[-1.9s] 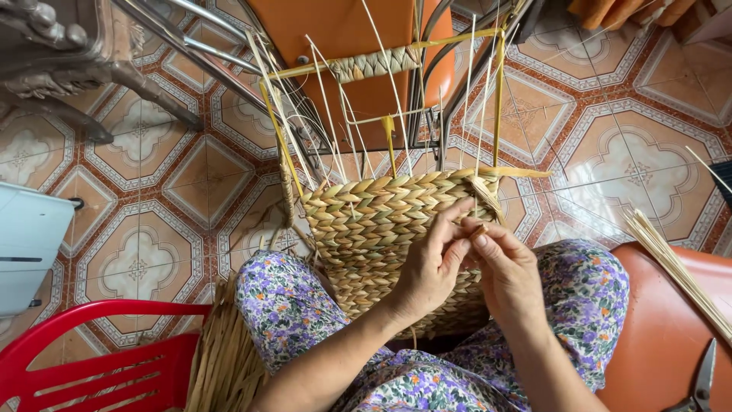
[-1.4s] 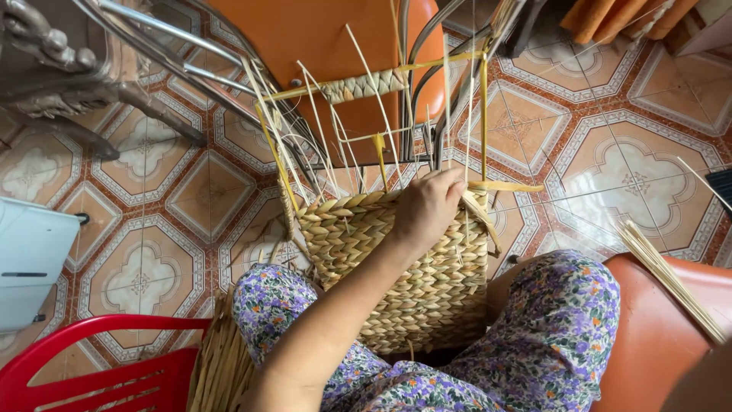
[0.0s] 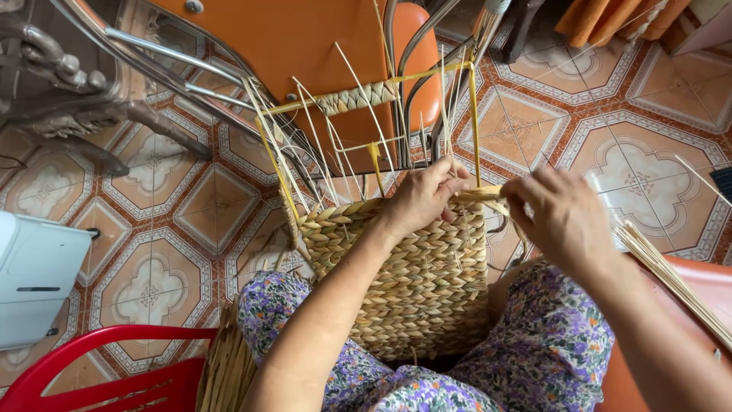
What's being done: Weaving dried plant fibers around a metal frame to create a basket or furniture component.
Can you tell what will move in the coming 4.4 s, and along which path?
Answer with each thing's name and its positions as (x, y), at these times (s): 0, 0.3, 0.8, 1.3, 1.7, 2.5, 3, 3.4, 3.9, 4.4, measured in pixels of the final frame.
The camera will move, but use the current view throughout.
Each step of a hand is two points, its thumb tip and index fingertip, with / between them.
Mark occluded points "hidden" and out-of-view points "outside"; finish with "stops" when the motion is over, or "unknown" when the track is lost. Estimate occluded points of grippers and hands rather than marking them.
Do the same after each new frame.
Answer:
partly woven basket on metal frame: (389, 229) (385, 225) (384, 228) (384, 228) (389, 227) (384, 225) (388, 242) (387, 235) (397, 229) (408, 235)
dried plant fiber strand: (489, 195) (479, 132) (476, 85) (566, 162) (495, 188) (396, 131) (445, 180) (434, 232) (408, 263) (391, 265)
left hand: (465, 181)/(463, 180) (475, 195)/(465, 193) (466, 182)/(467, 187) (458, 171)/(445, 158) (483, 183)/(486, 173) (458, 176)/(460, 178) (473, 177)/(459, 173) (463, 203)/(441, 197) (388, 284)/(399, 288) (411, 220)/(430, 222)
right hand: (509, 201)/(516, 194) (478, 167)/(471, 156) (484, 159)/(478, 159) (605, 126)/(588, 134) (499, 199)/(501, 167) (484, 182)/(482, 168) (481, 206)/(466, 188) (478, 202)/(469, 189) (497, 205)/(499, 174) (487, 195)/(484, 185)

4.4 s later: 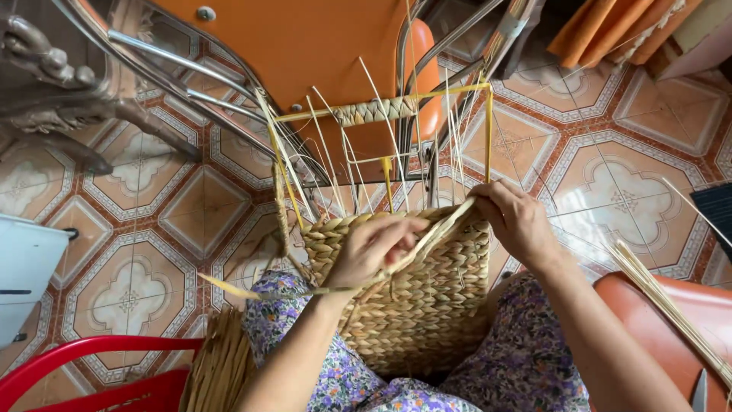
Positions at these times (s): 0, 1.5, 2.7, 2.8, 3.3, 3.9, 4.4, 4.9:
partly woven basket on metal frame: (400, 243) (388, 238) (392, 234) (388, 235) (389, 232) (387, 241) (387, 241) (392, 239)
dried plant fiber strand: (383, 272) (377, 303) (369, 138) (325, 148) (439, 201) (414, 198) (428, 153) (428, 207)
left hand: (403, 227)/(421, 230) (432, 230)/(434, 224) (424, 212)/(377, 166) (449, 212)/(435, 182) (416, 217)/(425, 201) (417, 211)/(395, 193) (448, 196)/(444, 199) (425, 213)/(407, 207)
right hand: (477, 203)/(474, 193) (492, 188)/(487, 182) (454, 195)/(453, 194) (457, 198)/(450, 194) (460, 191)/(462, 178) (435, 207)/(431, 195) (451, 193)/(447, 190) (443, 190)/(445, 186)

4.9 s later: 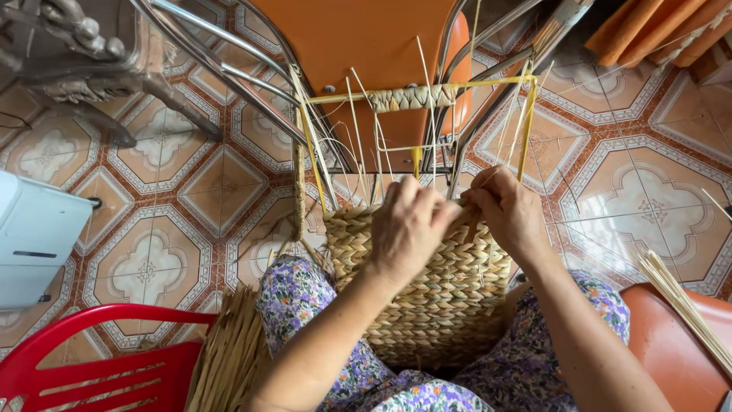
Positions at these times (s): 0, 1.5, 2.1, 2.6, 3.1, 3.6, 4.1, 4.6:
dried plant fiber strand: (457, 206) (379, 166) (432, 202) (431, 203) (442, 194) (410, 255) (405, 210) (403, 210)
left hand: (454, 211)/(436, 204) (422, 180)/(437, 151) (433, 210)/(422, 203) (426, 208)/(425, 203) (432, 196)/(441, 174) (443, 203)/(443, 159) (401, 206)/(390, 204) (402, 218)/(395, 214)
right hand: (474, 190)/(476, 187) (453, 190)/(447, 189) (451, 188)/(456, 185) (458, 203)/(449, 186) (452, 196)/(449, 187) (437, 189)/(434, 186) (438, 189)/(439, 186) (421, 220)/(416, 192)

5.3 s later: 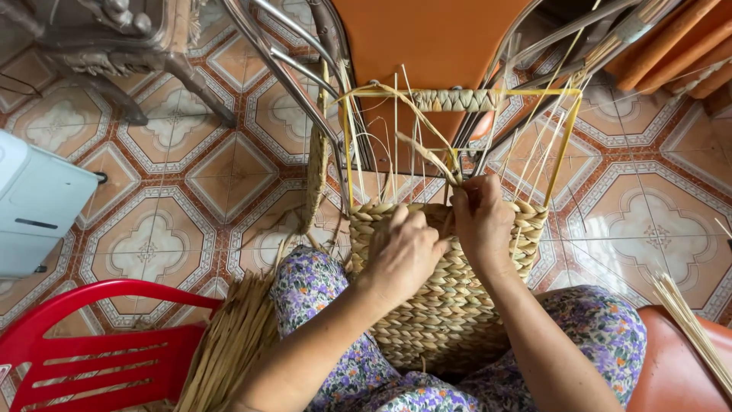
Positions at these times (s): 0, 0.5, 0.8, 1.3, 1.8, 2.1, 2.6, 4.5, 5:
partly woven basket on metal frame: (444, 240) (446, 238) (444, 237) (442, 241) (439, 246) (432, 247) (437, 252) (477, 222) (487, 217)
dried plant fiber strand: (417, 120) (500, 130) (425, 176) (353, 214) (426, 212) hidden hidden hidden hidden
dried plant fiber strand: hidden hidden hidden hidden hidden hidden hidden (238, 323) (230, 310)
left hand: (438, 240)/(431, 237) (436, 183)/(447, 165) (422, 195)/(425, 187) (327, 215)/(322, 213) (430, 217)/(428, 219) (428, 211)/(413, 205) (436, 229)/(437, 225) (241, 329)/(235, 327) (231, 325)/(228, 318)
right hand: (460, 187)/(471, 188) (452, 194)/(457, 204) (462, 193)/(456, 180) (530, 215)/(524, 201) (470, 210)/(460, 194) (434, 212)/(431, 202) (450, 206)/(445, 202) (602, 247)/(585, 243) unknown

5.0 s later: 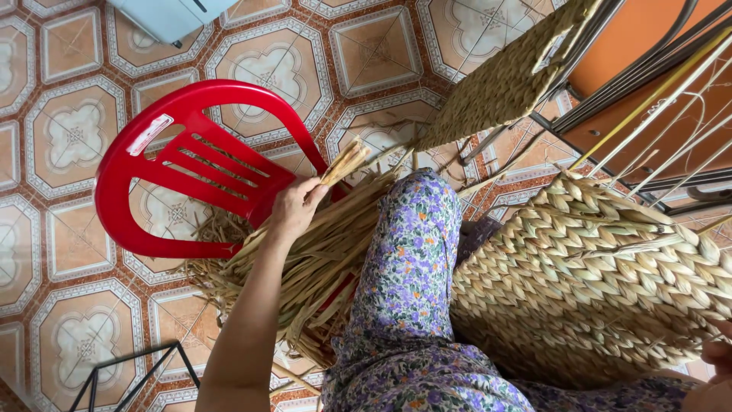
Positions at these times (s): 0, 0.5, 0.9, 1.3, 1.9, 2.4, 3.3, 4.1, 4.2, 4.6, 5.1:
partly woven basket on metal frame: (604, 244) (605, 244) (606, 246) (604, 243) (607, 243) (687, 262) (687, 268) (661, 267) (668, 262) (683, 258) (653, 259)
dried plant fiber strand: (332, 174) (347, 198) hidden hidden hidden hidden hidden hidden hidden hidden hidden
long dried plant fiber strand: hidden hidden hidden (327, 192) (321, 194) (501, 228) (474, 177) (474, 172) (484, 167) (467, 171) (452, 198)
left hand: (327, 188)/(324, 180) (327, 177)/(327, 175) (332, 210)/(345, 196) (332, 199)/(324, 185) (338, 191)/(339, 192) (505, 233)/(516, 214) (681, 224)/(679, 210) (638, 248)/(637, 206) (627, 241)/(640, 207) (643, 188)/(629, 185) (668, 191)/(657, 187)

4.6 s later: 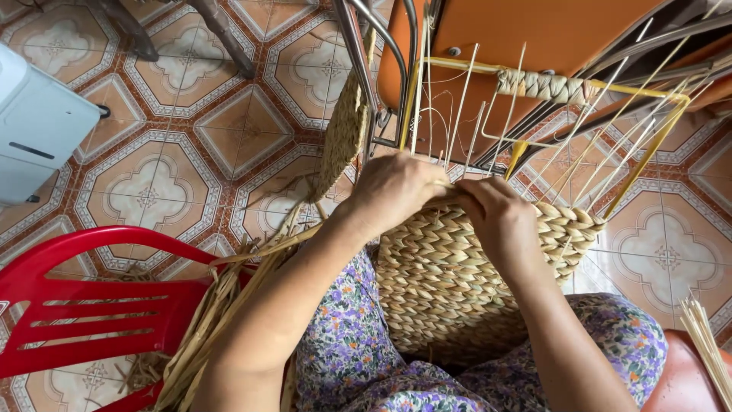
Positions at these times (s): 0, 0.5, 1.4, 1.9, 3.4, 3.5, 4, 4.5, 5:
long dried plant fiber strand: (309, 235) (320, 255) (342, 264) (282, 211) (404, 198) (315, 197) (315, 202) (326, 202) (316, 227)
left hand: (442, 187)/(432, 188) (466, 176)/(462, 175) (428, 220)/(442, 195) (455, 196)/(430, 190) (401, 197)/(390, 192) (420, 201)/(403, 194) (412, 194)/(410, 187) (423, 180)/(426, 160) (422, 200)/(418, 181)
right hand: (457, 198)/(461, 180) (475, 190)/(481, 185) (478, 185)/(477, 176) (452, 191)/(465, 190) (453, 179)/(459, 176) (454, 177)/(458, 181) (430, 204)/(425, 181) (449, 178)/(454, 186) (428, 191)/(427, 188)

